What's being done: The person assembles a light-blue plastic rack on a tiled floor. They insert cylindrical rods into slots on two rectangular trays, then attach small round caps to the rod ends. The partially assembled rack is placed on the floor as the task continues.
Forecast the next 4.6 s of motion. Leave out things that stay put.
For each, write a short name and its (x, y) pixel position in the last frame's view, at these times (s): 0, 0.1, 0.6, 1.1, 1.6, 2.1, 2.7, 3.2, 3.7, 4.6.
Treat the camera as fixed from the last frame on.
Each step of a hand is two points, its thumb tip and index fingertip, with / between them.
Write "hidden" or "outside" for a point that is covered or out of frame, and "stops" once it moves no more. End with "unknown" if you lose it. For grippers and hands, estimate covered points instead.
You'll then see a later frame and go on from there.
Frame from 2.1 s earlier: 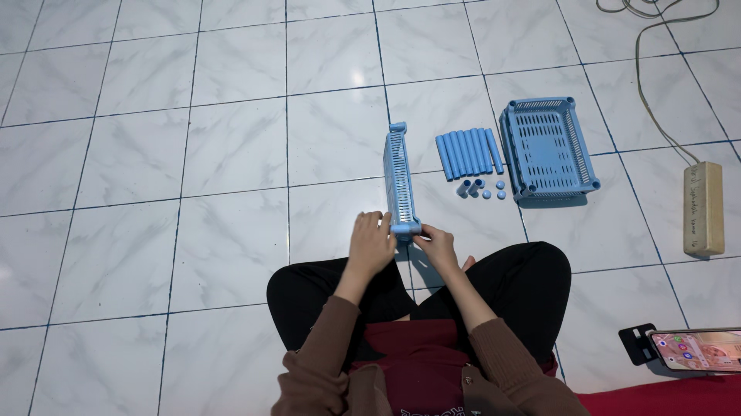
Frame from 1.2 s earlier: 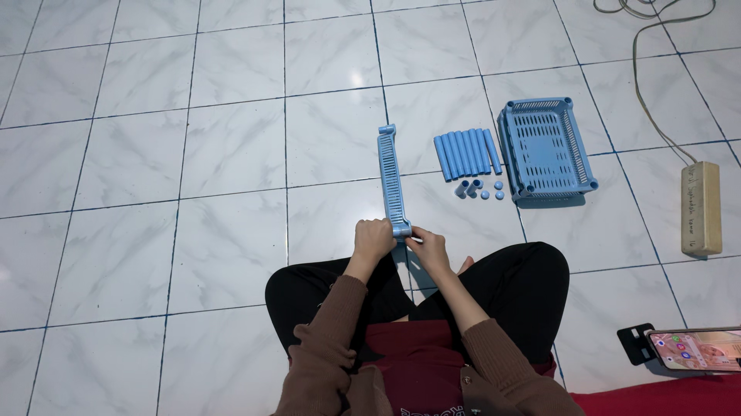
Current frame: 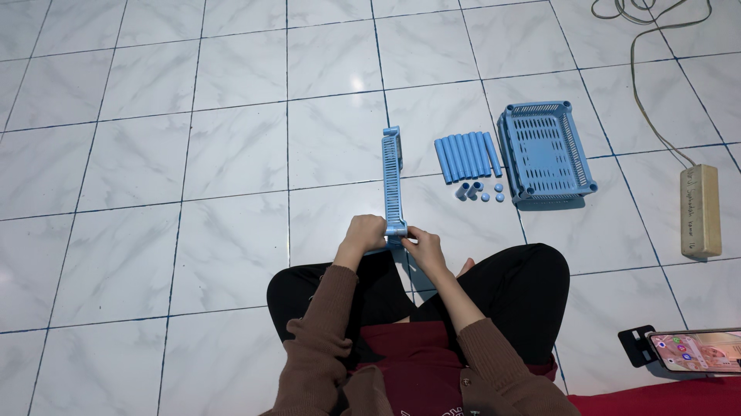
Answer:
light-blue slotted tray: (393, 185) (393, 185) (397, 185) (393, 184) (385, 185) (382, 185) (375, 197) (364, 189) stops
short light-blue tube: hidden hidden hidden hidden hidden hidden (367, 234) (377, 224) (426, 233) (484, 195)
left hand: (378, 237)/(377, 235) (378, 237)/(378, 235) (374, 237)/(376, 235) (376, 238)/(377, 235) (383, 239)/(382, 236) (380, 237)/(379, 235) (372, 244)/(372, 234) (389, 227)/(384, 218) (420, 248)/(415, 219) (298, 274)/(283, 267)
right hand: (402, 240)/(402, 230) (402, 240)/(403, 230) (402, 241)/(402, 230) (404, 238)/(403, 228) (403, 221)/(398, 219) (403, 213)/(400, 214) (405, 218)/(402, 222) (406, 229)/(408, 218) (426, 237)/(426, 229) (470, 202)/(478, 203)

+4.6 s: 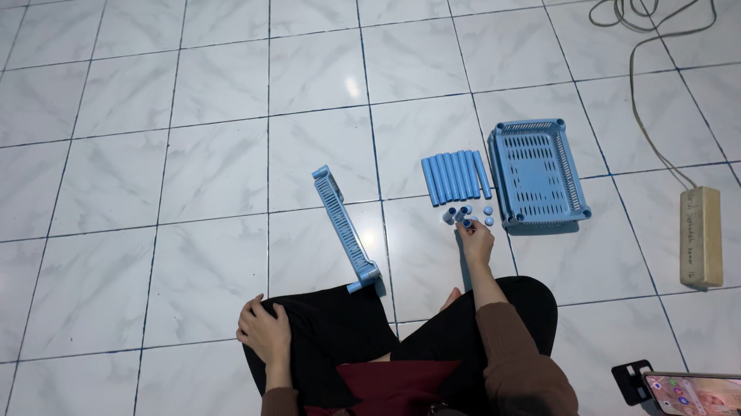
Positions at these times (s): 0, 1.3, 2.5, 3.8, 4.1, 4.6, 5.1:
light-blue slotted tray: (346, 229) (346, 229) (380, 222) (377, 212) stops
short light-blue tube: (354, 287) hidden (366, 269) hidden (369, 251) stops
left hand: (276, 305)/(261, 297) (376, 293)/(360, 273) (362, 269)/(364, 262) (370, 252)/(364, 252) stops
right hand: (458, 224)/(466, 225) (377, 305)/(394, 274) (398, 243)/(394, 233) (394, 250)/(390, 239) (392, 250)/(389, 242) (390, 252)/(389, 241) (397, 252)/(394, 241)

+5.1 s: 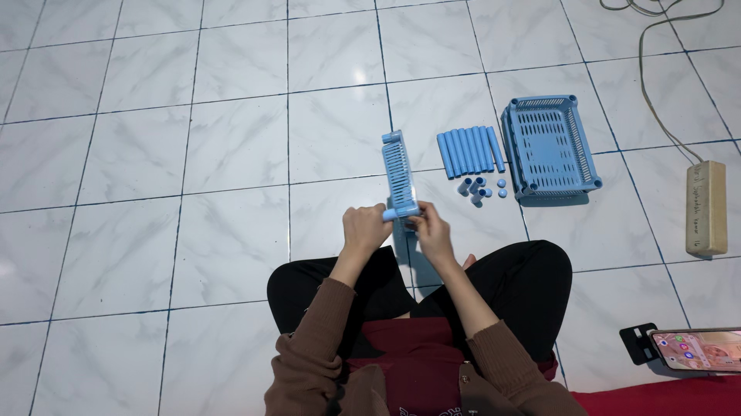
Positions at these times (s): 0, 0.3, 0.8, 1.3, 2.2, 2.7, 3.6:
light-blue slotted tray: (399, 178) (407, 178) (408, 178) (387, 182) (356, 223) (368, 219) (366, 221)
short light-blue tube: (388, 215) (358, 210) (377, 204) (415, 218) (473, 209) (464, 207) (462, 201)
left hand: (386, 213)/(380, 218) (361, 214)/(359, 222) (388, 209)/(395, 205) (424, 229)/(421, 205) (322, 249)/(307, 223) (325, 247)/(319, 229) (320, 249)/(318, 228)
right hand: (416, 216)/(412, 206) (424, 212)/(420, 202) (421, 214)/(419, 203) (404, 232)/(401, 220) (461, 215)/(471, 216) (456, 212)/(467, 210) (457, 216)/(462, 220)

